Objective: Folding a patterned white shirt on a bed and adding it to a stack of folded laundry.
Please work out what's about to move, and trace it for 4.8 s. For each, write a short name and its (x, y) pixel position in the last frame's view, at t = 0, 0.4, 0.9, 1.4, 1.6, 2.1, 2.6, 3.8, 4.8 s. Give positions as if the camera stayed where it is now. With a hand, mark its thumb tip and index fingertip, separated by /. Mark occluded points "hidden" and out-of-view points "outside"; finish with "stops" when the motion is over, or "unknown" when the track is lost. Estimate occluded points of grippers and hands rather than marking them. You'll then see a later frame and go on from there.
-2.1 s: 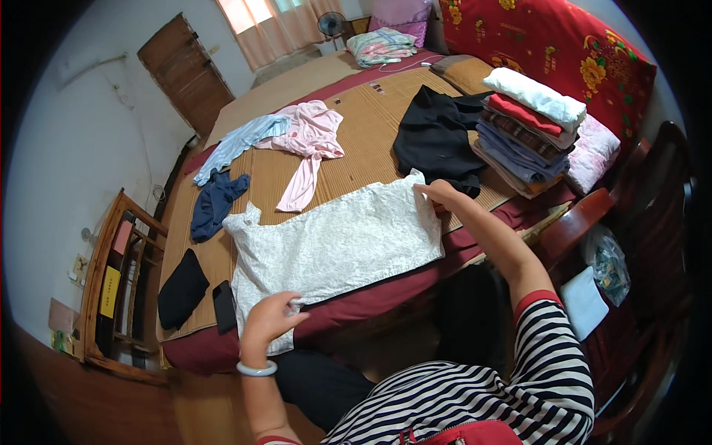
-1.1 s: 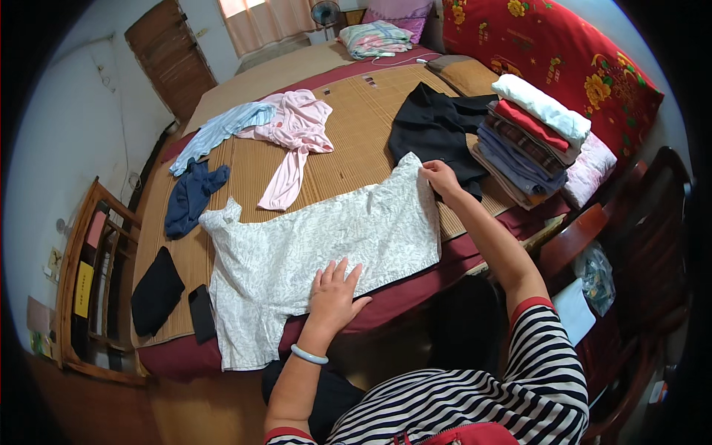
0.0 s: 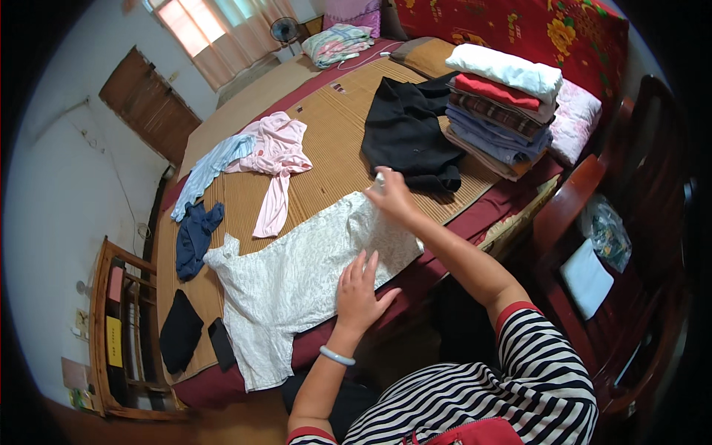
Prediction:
white patterned shirt: (311, 270) (313, 270) (307, 272) (308, 268) (309, 266) (313, 265) (313, 268) (316, 269) (324, 263)
left hand: (397, 290)/(374, 254) (398, 262)/(381, 240) (332, 220)/(334, 207) (354, 212)/(345, 209) (358, 198)/(341, 205) (371, 177)/(366, 169) (384, 243)/(378, 237) (395, 302)/(383, 269) (395, 296)/(390, 276)
right hand: (364, 191)/(381, 169) (348, 239)/(348, 226) (364, 258)/(362, 248) (369, 253)/(363, 246) (376, 242)/(371, 233) (406, 218)/(401, 204) (397, 190)/(402, 190) (382, 191)/(377, 184) (398, 167)/(400, 164)

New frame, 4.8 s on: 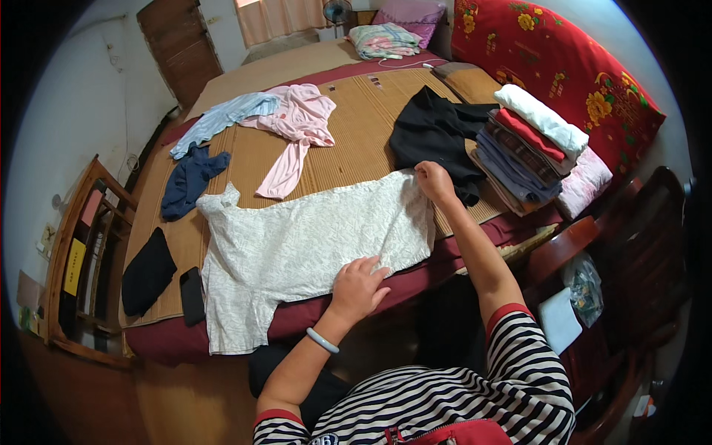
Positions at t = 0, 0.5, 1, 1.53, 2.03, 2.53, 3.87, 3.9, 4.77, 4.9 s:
white patterned shirt: (317, 241) (316, 243) (311, 240) (293, 238) (294, 234) (313, 241) (304, 244) (304, 244) (298, 245) (294, 249)
left hand: (387, 289)/(387, 268) (421, 262)/(416, 241) (409, 254)/(406, 243) (343, 200)/(344, 198) (347, 197)/(346, 194) (416, 249)/(413, 239) (245, 280)/(231, 270) (246, 280)/(231, 270) (227, 294)/(220, 299) (225, 299)/(218, 303)
right hand: (416, 171)/(418, 169) (405, 193)/(416, 184) (400, 178)/(403, 172) (390, 192)/(393, 188) (392, 187)/(392, 186) (414, 165)/(405, 175) (392, 197)/(396, 180) (393, 196)/(398, 179) (225, 220)/(235, 202) (214, 213)/(232, 198)

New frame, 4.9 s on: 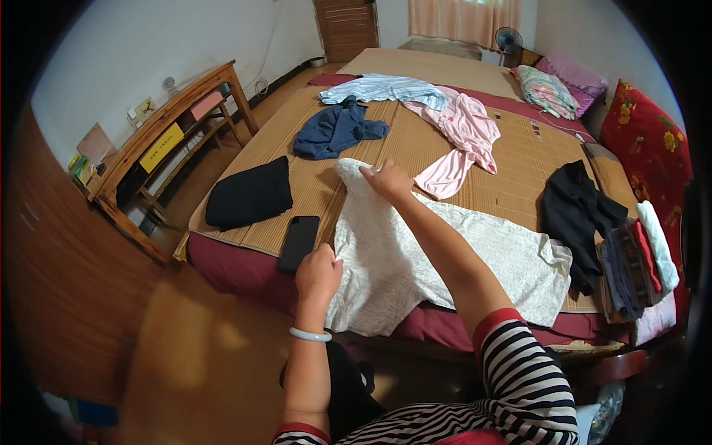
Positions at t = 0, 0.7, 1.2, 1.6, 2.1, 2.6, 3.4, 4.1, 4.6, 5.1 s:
white patterned shirt: (432, 251) (423, 246) (424, 247) (444, 246) (442, 246) (435, 250) (423, 250) (438, 245) (437, 249) (451, 253)
left hand: (340, 261)/(329, 261) (347, 275)/(323, 254) (317, 276)/(310, 252) (316, 269)/(310, 245) (314, 272)/(311, 250) (334, 260)/(329, 240) (323, 255)/(332, 250) (348, 229)/(343, 216) (348, 251)/(350, 241) (418, 271)/(418, 253)
right hand: (365, 172)/(388, 168) (353, 218)/(360, 187) (406, 243)/(413, 215) (545, 252)/(551, 243) (557, 255)/(566, 253) (531, 253)/(539, 238) (384, 329)/(367, 297) (424, 240)/(427, 236) (418, 272)/(431, 239) (462, 272)/(467, 253)

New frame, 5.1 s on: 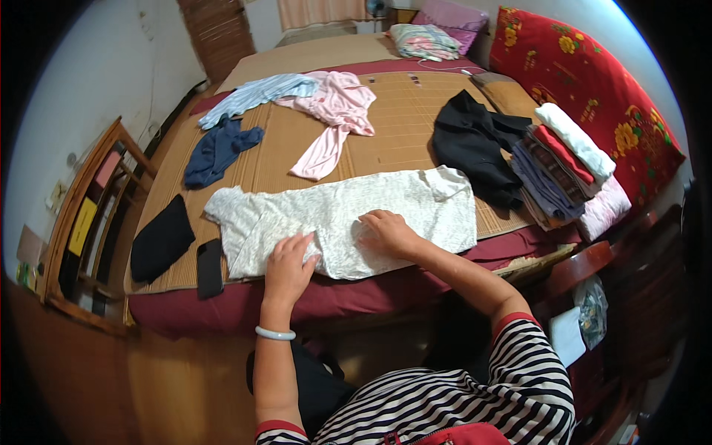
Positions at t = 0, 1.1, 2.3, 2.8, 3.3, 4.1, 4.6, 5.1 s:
white patterned shirt: (343, 227) (349, 229) (346, 224) (347, 224) (345, 225) (375, 220) (370, 221) (367, 225)
left hand: (314, 255)/(309, 240) (350, 253)/(336, 223) (257, 219)/(238, 214) (248, 227)/(230, 234) (240, 212)/(231, 212) (280, 233)/(262, 226) (273, 226)/(263, 234) (275, 229)/(260, 232)
right hand: (363, 240)/(362, 220) (426, 188)/(429, 173) (378, 228)/(376, 202) (339, 288)/(328, 254) (336, 289)/(325, 256) (334, 284)/(325, 255) unknown

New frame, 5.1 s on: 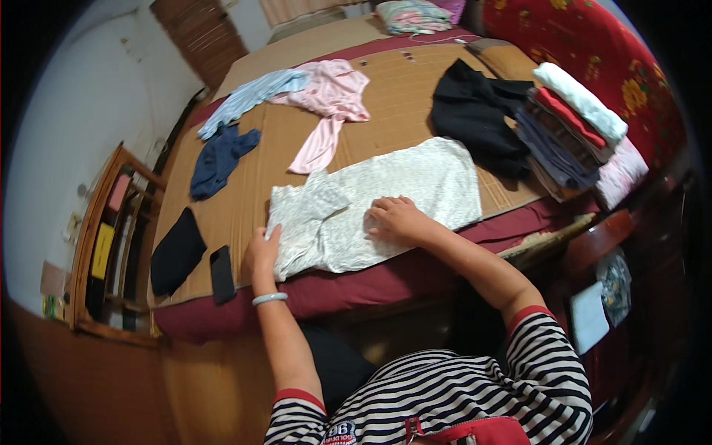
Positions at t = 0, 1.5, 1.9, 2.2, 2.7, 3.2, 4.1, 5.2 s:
white patterned shirt: (373, 211) (358, 215) (342, 217) (329, 221) (333, 225) (334, 221) (364, 218) (339, 226)
left hand: (281, 227)/(268, 232) (331, 227)/(312, 206) (351, 221)/(337, 199) (366, 227)/(351, 206) (409, 241)/(408, 241) (409, 242)/(409, 242) (441, 250)/(437, 240) (313, 259)/(314, 247)
right hand: (374, 234)/(372, 214) (443, 168)/(453, 156) (385, 178)/(373, 163) (359, 192)/(354, 179) (364, 181)/(367, 159) (384, 164)/(385, 146) (433, 152)/(433, 152) (329, 149)/(332, 154)

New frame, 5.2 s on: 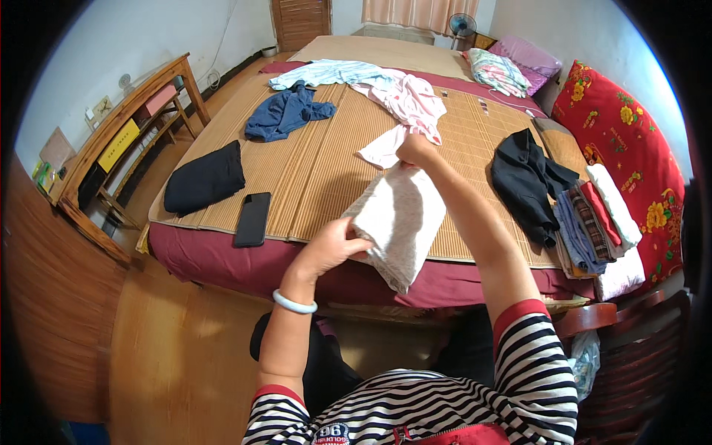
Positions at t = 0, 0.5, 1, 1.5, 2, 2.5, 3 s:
white patterned shirt: (397, 222) (384, 230) (379, 229) (402, 225) (409, 230) (414, 224) (414, 224)
left hand: (372, 240)/(374, 230) (337, 228)/(335, 243) (327, 244)/(322, 252) (370, 217)/(363, 204) (402, 251)/(379, 212) (398, 235)/(382, 202) (412, 256)/(404, 213)
right hand: (403, 153)/(403, 159) (365, 156)/(375, 156) (363, 199)/(368, 180) (406, 196)/(423, 184) (432, 210)/(447, 195) (416, 224)/(421, 203) (408, 240)/(412, 216)

